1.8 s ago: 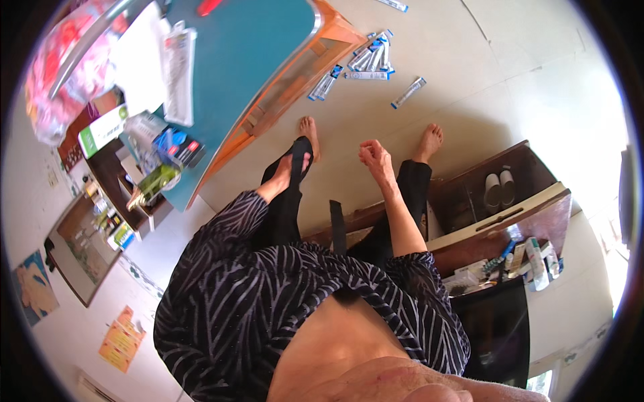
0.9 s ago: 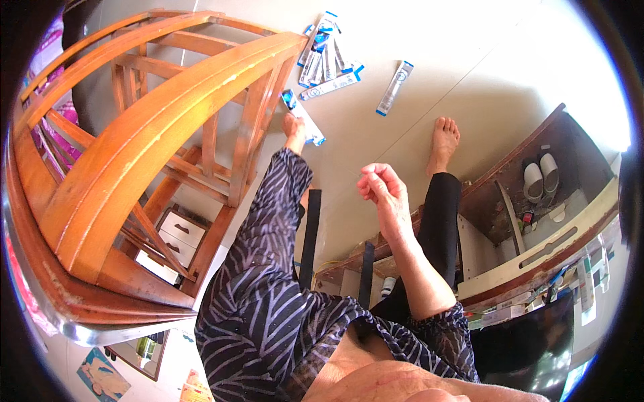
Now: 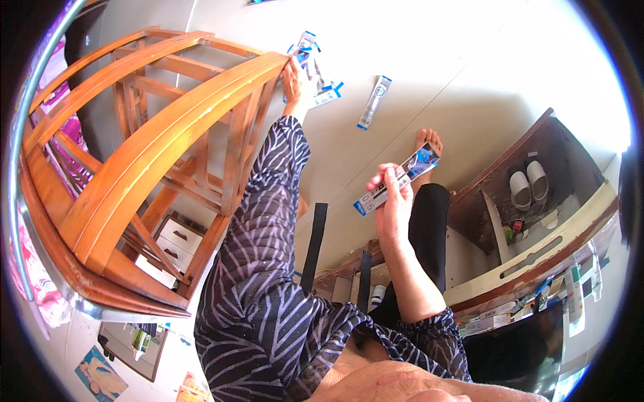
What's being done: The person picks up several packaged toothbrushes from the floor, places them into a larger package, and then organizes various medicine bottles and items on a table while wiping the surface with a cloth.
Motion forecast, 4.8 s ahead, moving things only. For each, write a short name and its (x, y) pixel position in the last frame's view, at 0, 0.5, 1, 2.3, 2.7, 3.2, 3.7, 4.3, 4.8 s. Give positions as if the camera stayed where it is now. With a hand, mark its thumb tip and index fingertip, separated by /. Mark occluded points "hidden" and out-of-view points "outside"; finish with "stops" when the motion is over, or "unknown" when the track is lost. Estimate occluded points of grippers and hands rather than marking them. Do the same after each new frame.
bunch of blue-and-white packets: (397, 179) (412, 166) (411, 169) (447, 221) (476, 209) (458, 191) (424, 148) (379, 199) (315, 401)
pile of blue-and-white packets: (307, 58) (312, 58) (317, 84) hidden hidden hidden hidden hidden hidden
slim blue-and-white packet: (374, 103) (374, 103) (374, 103) (374, 103) (377, 90) (393, 84) (307, 3) (340, 151) (243, 361)
slim blue-and-white packet: (324, 97) (324, 97) (352, 136) (408, 118) (408, 118) (408, 118) outside (336, 167) outside
slim blue-and-white packet: outside outside outside outside outside outside (288, 1) (334, 160) outside
left hand: (318, 76)/(294, 57) (325, 60)/(295, 64) (321, 75)/(321, 70) (367, 93)/(353, 83) (373, 93)/(370, 89) (382, 89)/(380, 83) (312, 4)/outside (354, 144)/(358, 141) (246, 329)/(258, 322)
right hand: (391, 169)/(382, 168) (394, 165)/(385, 164) (392, 157)/(384, 155) (413, 176)/(412, 171) (425, 175)/(420, 173) (414, 165)/(414, 165) (408, 157)/(406, 157) (383, 148)/(382, 152) (334, 294)/(335, 290)

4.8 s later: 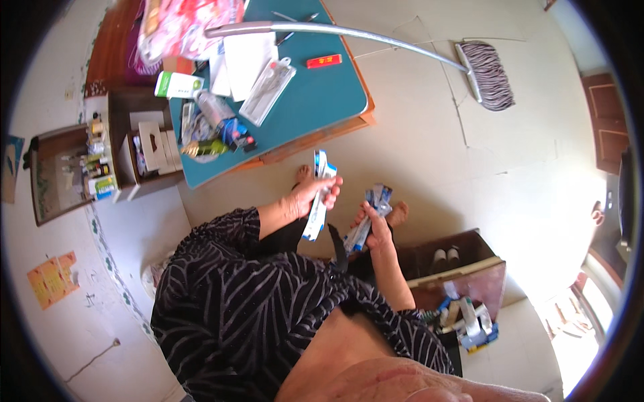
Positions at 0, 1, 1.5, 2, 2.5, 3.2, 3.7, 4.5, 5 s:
bunch of blue-and-white packets: (366, 219) (249, 171) (254, 128) (234, 112) (286, 107) (327, 120) (311, 114) (298, 93) (328, 131)
long blue-and-silver carton: (224, 121) (224, 121) (224, 121) (224, 121) (224, 121) (238, 113) (218, 108) (177, 101) (183, 118)
left hand: (335, 183)/(339, 185) (230, 162)/(247, 150) (229, 137)/(252, 134) (182, 52)/(210, 40) (219, 98)/(202, 89) (237, 104)/(213, 114) (216, 97)/(198, 101) (226, 129)/(218, 85) (243, 146)/(229, 99)
right hand: (364, 204)/(360, 207) (259, 199)/(257, 184) (250, 162)/(258, 159) (226, 132)/(231, 125) (271, 119)/(271, 112) (312, 114)/(310, 107) (296, 107)/(294, 102) (271, 140)/(273, 112) (283, 156)/(289, 118)

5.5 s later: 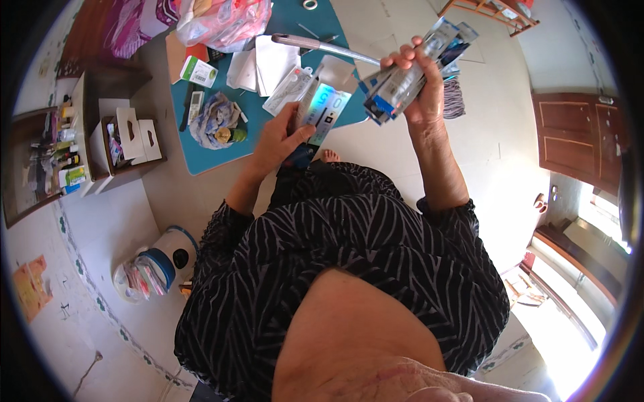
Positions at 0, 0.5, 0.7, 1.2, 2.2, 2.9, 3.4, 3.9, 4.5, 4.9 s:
bunch of blue-and-white packets: (415, 72) (411, 52) (383, 83) (353, 110) (340, 112) (336, 116) (332, 117) (329, 115) (328, 121) (336, 118)
long blue-and-silver carton: (319, 113) (303, 118) (300, 115) (305, 119) stops
left hand: (311, 127)/(306, 108) (307, 107)/(302, 92) (307, 103)/(304, 95) (351, 122)/(346, 97) (328, 121)/(332, 112) (323, 120)/(330, 119) (320, 121)/(323, 114) (312, 114)/(318, 109) (322, 122)/(325, 118) (336, 139)/(340, 132)
right hand: (420, 54)/(415, 45) (407, 34)/(400, 27) (377, 64)/(371, 60) (348, 99)/(343, 98) (340, 109)/(342, 107) (341, 113)/(341, 109) (339, 121)/(339, 113) (335, 125)/(335, 117) (334, 122)/(335, 116) (335, 115)/(335, 114)

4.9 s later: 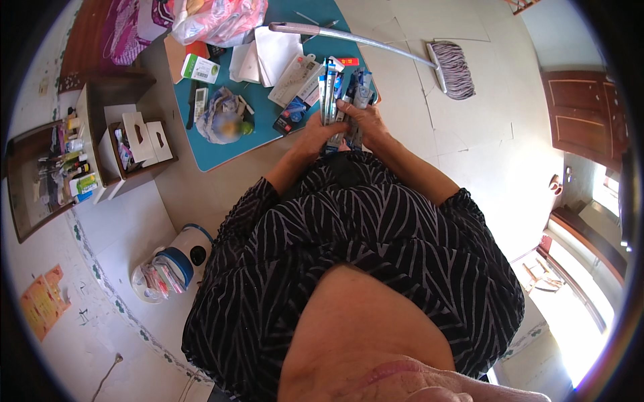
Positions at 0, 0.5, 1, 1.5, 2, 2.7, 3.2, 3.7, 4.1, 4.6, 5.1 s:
bunch of blue-and-white packets: (342, 104) (339, 99) (343, 101) (341, 106) (343, 108) (323, 117) (320, 112) (311, 102) (322, 104) (328, 111) (322, 111)
left hand: (344, 124)/(348, 117) (333, 112)/(332, 99) (347, 116)/(344, 103) (346, 123)/(341, 105) (332, 142)/(335, 133) (313, 112)/(313, 103) (303, 98)/(299, 96) (287, 84)/(288, 67) (289, 48)/(309, 41) (291, 62)/(316, 55) (261, 52)/(284, 42)
right hand: (341, 101)/(341, 99) (361, 84)/(349, 93) (357, 82)/(336, 88) (325, 109)/(322, 105) (332, 98)/(329, 92) (319, 143)/(321, 108) (316, 137)/(323, 102) (309, 132)/(317, 99) (304, 112)/(299, 101) (312, 123)/(305, 112) (313, 123)/(300, 115)

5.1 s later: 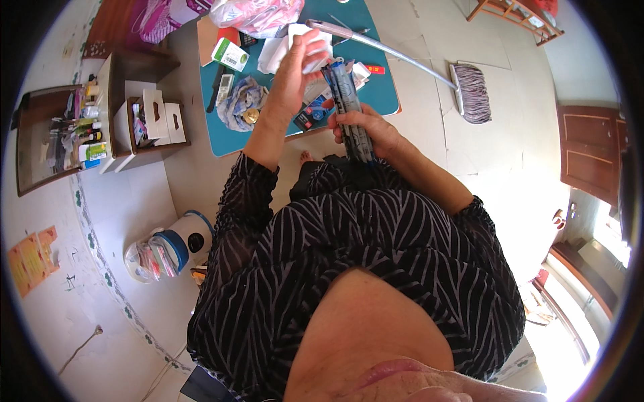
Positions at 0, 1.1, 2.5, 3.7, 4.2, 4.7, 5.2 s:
bunch of blue-and-white packets: (348, 109) (336, 102) (335, 161) (275, 158) (290, 106) (301, 106) (295, 121)
long blue-and-silver carton: (324, 102) (324, 102) (324, 102) (345, 74) (353, 96) (353, 116) (346, 133)
left hand: (300, 42)/(321, 38) (342, 89)/(324, 61) (326, 171)/(333, 140) (283, 160)/(289, 146) (287, 129)/(279, 103) (293, 131)/(293, 101) (276, 138)/(284, 111)
right hand: (339, 118)/(325, 109) (328, 134)/(323, 124) (345, 168)/(337, 157) (378, 103)/(368, 68) (391, 127)/(374, 89) (393, 142)/(369, 110) (395, 153)/(368, 119)

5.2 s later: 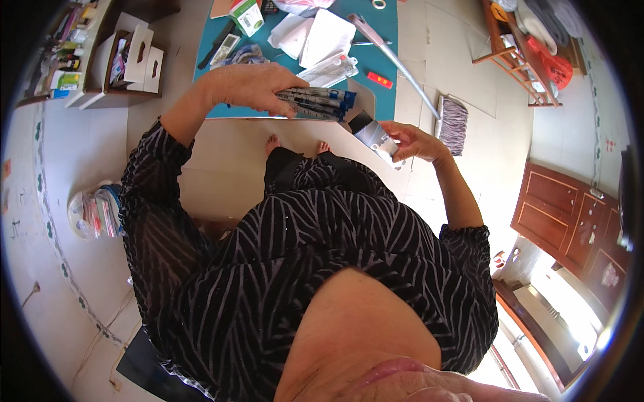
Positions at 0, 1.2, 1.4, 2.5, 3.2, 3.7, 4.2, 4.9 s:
bunch of blue-and-white packets: (314, 104) (323, 111) (327, 110) (335, 150) (366, 168) (359, 180) (366, 173) (380, 104)
long blue-and-silver carton: (373, 135) (357, 137) (354, 134) (406, 85) (390, 86) (387, 113) (399, 118) (417, 76)
left hand: (291, 115)/(302, 89) (283, 111)/(301, 100) (279, 114)/(292, 106) (360, 122)/(384, 132) (379, 147)/(390, 146) (327, 169)/(327, 151) (350, 171)/(360, 126) (384, 113)/(390, 73)
right hand: (392, 164)/(373, 125) (375, 167)/(364, 127) (372, 166)/(362, 125) (520, 49)/(454, 25) (415, 57)/(386, 43) (404, 84)/(380, 72) (422, 91)/(399, 80) (445, 52)/(429, 42)

